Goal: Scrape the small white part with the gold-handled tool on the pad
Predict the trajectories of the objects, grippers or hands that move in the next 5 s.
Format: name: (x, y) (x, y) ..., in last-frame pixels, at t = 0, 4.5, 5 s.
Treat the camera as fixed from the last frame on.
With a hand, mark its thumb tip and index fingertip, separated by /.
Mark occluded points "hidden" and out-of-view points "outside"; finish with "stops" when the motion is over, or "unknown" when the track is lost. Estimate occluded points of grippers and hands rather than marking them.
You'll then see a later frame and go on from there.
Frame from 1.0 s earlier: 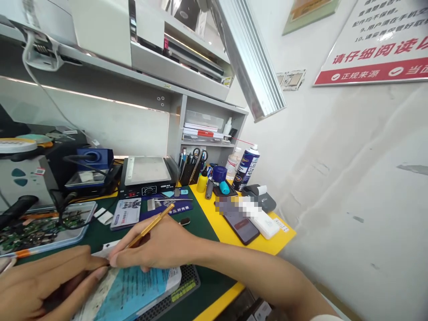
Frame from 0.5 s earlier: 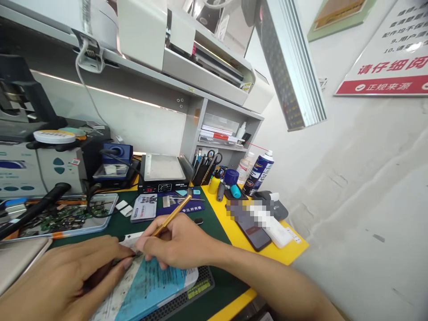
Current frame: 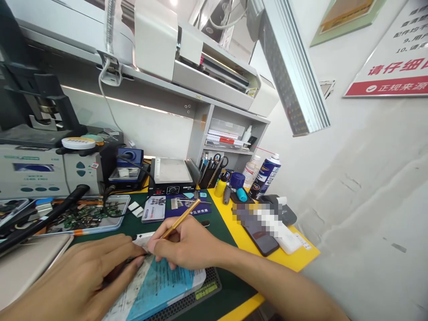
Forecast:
right hand: (135, 264)/(152, 252) (130, 272)/(148, 260) (131, 268)/(148, 259)

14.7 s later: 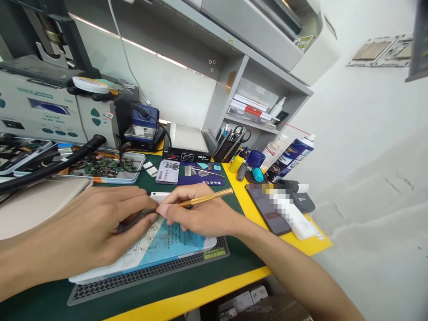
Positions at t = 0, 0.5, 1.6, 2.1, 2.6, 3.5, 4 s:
right hand: (142, 220)/(160, 220) (154, 218)/(162, 217) (157, 217)/(163, 218) (150, 218)/(163, 218) (151, 215)/(162, 217) (146, 223)/(160, 220) (146, 222)/(161, 218)

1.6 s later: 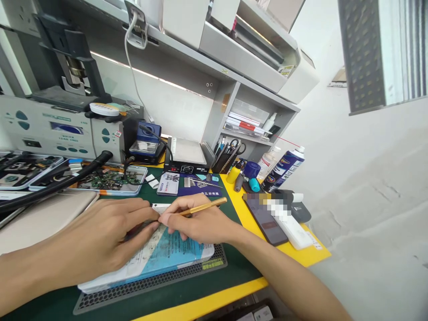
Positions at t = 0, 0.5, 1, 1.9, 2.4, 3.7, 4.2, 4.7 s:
right hand: (158, 228)/(164, 228) (152, 228)/(164, 228) (154, 225)/(164, 227) (149, 232)/(162, 229) (149, 232)/(163, 228) (152, 227)/(161, 230) (146, 231)/(163, 225) (149, 231)/(163, 226)

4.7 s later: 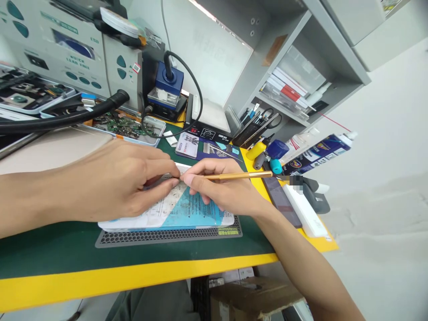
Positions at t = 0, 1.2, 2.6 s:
left hand: (173, 177)/(175, 184) (174, 182)/(159, 178) (176, 179)/(170, 181)

